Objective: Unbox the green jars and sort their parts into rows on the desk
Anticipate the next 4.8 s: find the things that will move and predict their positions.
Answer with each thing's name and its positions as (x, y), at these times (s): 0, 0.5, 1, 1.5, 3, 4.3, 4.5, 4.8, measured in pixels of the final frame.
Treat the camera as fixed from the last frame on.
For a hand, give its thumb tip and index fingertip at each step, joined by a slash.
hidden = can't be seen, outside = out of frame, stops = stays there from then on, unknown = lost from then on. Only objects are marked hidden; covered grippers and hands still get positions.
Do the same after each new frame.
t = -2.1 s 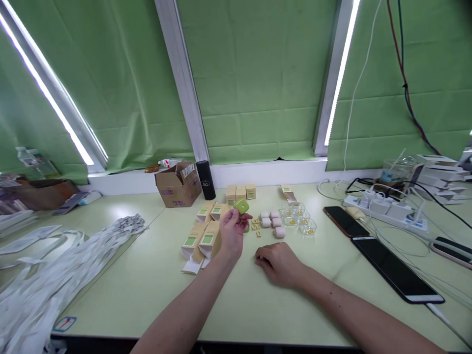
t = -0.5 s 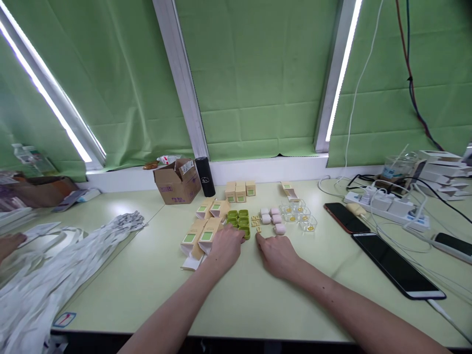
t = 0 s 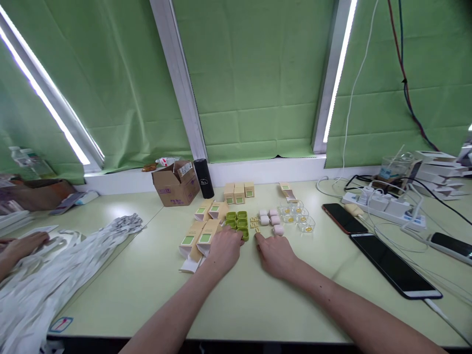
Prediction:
small tan carton with green label: (249, 191) (249, 191) (249, 191) (249, 191) (265, 240) (262, 246) stops
left hand: (240, 240)/(239, 245) (240, 233)/(240, 234) (236, 205)/(235, 196) (247, 197)/(245, 185) (261, 248)/(260, 231) (245, 251)/(250, 229) (242, 251)/(249, 230) (251, 250)/(249, 229)
right hand: (267, 254)/(261, 245) (262, 252)/(258, 247) (263, 253)/(258, 252) (262, 254)/(259, 254) (278, 229)/(275, 230) (280, 244)/(275, 247) (283, 238)/(273, 234) (280, 241)/(273, 238)

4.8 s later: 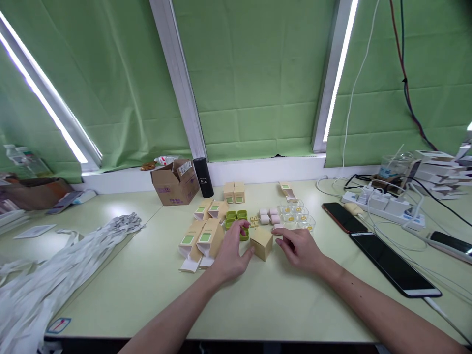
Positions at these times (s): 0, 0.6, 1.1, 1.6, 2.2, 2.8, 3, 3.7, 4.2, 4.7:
small tan carton with green label: (261, 243) (262, 240) (254, 232) (255, 234) (258, 235) (259, 232) (260, 231) (258, 232) (257, 234) (254, 232)
green jar lid with white insert: hidden hidden hidden hidden hidden (256, 238) (256, 235) (256, 234) (262, 232) (269, 230)
left hand: (252, 250)/(250, 229) (263, 253)/(254, 236) (250, 244)/(252, 232) (254, 245)/(260, 234) (253, 246)/(259, 232) (253, 246)/(258, 228) (253, 246)/(257, 222) (251, 245)/(255, 221) (252, 246)/(263, 225) (248, 241)/(258, 222)
right hand: (281, 240)/(274, 237) (282, 238)/(276, 234) (273, 236)/(268, 222) (269, 245)/(263, 224) (275, 237)/(270, 221) (290, 224)/(279, 216) (288, 236)/(274, 229) (277, 237)/(264, 231) (265, 238)/(266, 240) (278, 227)/(277, 230)

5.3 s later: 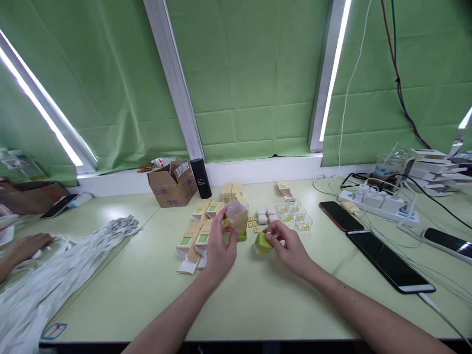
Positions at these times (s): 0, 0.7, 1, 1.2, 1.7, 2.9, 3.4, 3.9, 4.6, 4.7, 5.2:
small tan carton with green label: (237, 215) (239, 218) (246, 222) (250, 220) (261, 208) (254, 208) stops
green jar lid with white insert: (263, 240) (261, 250) stops
clear square jar base: (262, 249) (261, 260) stops
left hand: (236, 228)/(227, 209) (234, 225)/(236, 214) (238, 225)/(241, 216) (239, 222)/(243, 213) (253, 207)/(256, 200) (254, 222)/(248, 205) (254, 231)/(249, 206) (252, 234)/(244, 206) (246, 223)/(246, 210) (243, 222)/(245, 211) (253, 225)/(247, 209)
right hand: (266, 234)/(269, 238) (265, 241)/(263, 240) (265, 235)/(260, 230) (265, 233)/(260, 224) (267, 213)/(260, 212) (259, 214)/(258, 210) (260, 214)/(257, 211) (263, 210)/(262, 210) stops

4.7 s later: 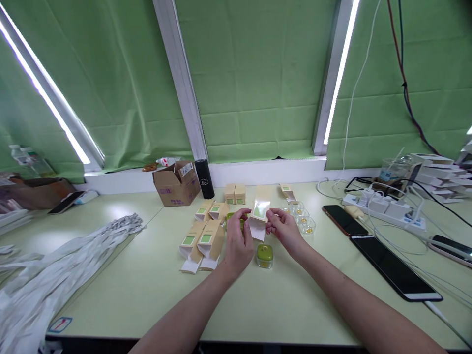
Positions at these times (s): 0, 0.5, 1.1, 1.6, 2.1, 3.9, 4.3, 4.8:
small tan carton with green label: (260, 208) (259, 211) (261, 211) (266, 213) (257, 203) hidden (271, 189) (270, 188)
left hand: (247, 223)/(248, 211) (257, 226)/(250, 210) (251, 221)/(245, 206) (249, 216)/(250, 213) stops

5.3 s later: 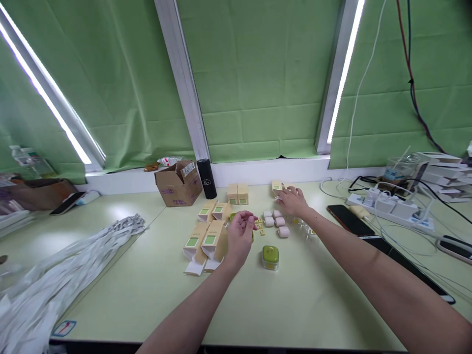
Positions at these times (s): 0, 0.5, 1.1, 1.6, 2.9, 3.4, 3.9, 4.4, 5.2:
green jar lid with white insert: (271, 254) (271, 254) (271, 254) (272, 253) (265, 219) (270, 225) (273, 222) (266, 226) (269, 224)
clear square jar base: (271, 265) (271, 265) (271, 265) (272, 264) (269, 225) (273, 231) (277, 227) (279, 228) (276, 230)
left hand: (255, 215)/(253, 217) (255, 216)/(253, 218) (255, 217)/(254, 218) (269, 254)/(276, 238) (262, 220)/(265, 229) (261, 220)/(264, 221) (266, 223)/(264, 220) (276, 240)/(266, 219) (275, 234)/(269, 216)
right hand: (279, 200)/(277, 195) (275, 201)/(280, 209) (281, 195)/(280, 201) (277, 229)/(278, 237) (272, 240)/(273, 220) (282, 225)/(276, 221) (285, 221)/(279, 218) (283, 229)/(283, 216) (273, 234)/(275, 218)

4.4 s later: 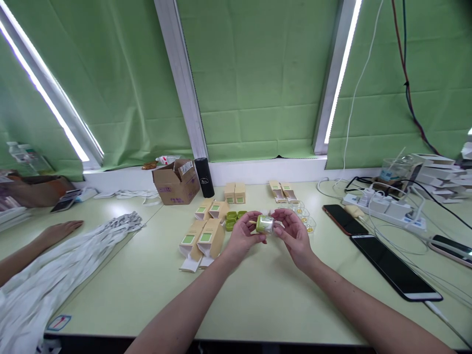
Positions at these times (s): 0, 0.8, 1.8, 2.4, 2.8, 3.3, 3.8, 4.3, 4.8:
green jar lid with white insert: (261, 224) (264, 223) (265, 227) (245, 214) (246, 214) (247, 215) (248, 216) (248, 216) (251, 219)
clear square jar base: (274, 226) (270, 228) (273, 227) (273, 223) (285, 208) (295, 212) (298, 224) (297, 229) (297, 229)
left hand: (270, 238)/(261, 217) (269, 233)/(264, 214) (258, 227)/(262, 229) (241, 209)/(240, 215) (242, 210)/(240, 216) (242, 210)/(242, 216) (243, 210)/(242, 216) (243, 210)/(242, 216) (248, 213)/(246, 220)
right hand: (277, 227)/(277, 214) (267, 232)/(270, 216) (267, 234)/(267, 219) (271, 231)/(275, 216) (292, 210)/(290, 211) (294, 206)/(293, 209) (300, 225)/(299, 230) (304, 227)/(299, 232) (282, 224)/(279, 216)

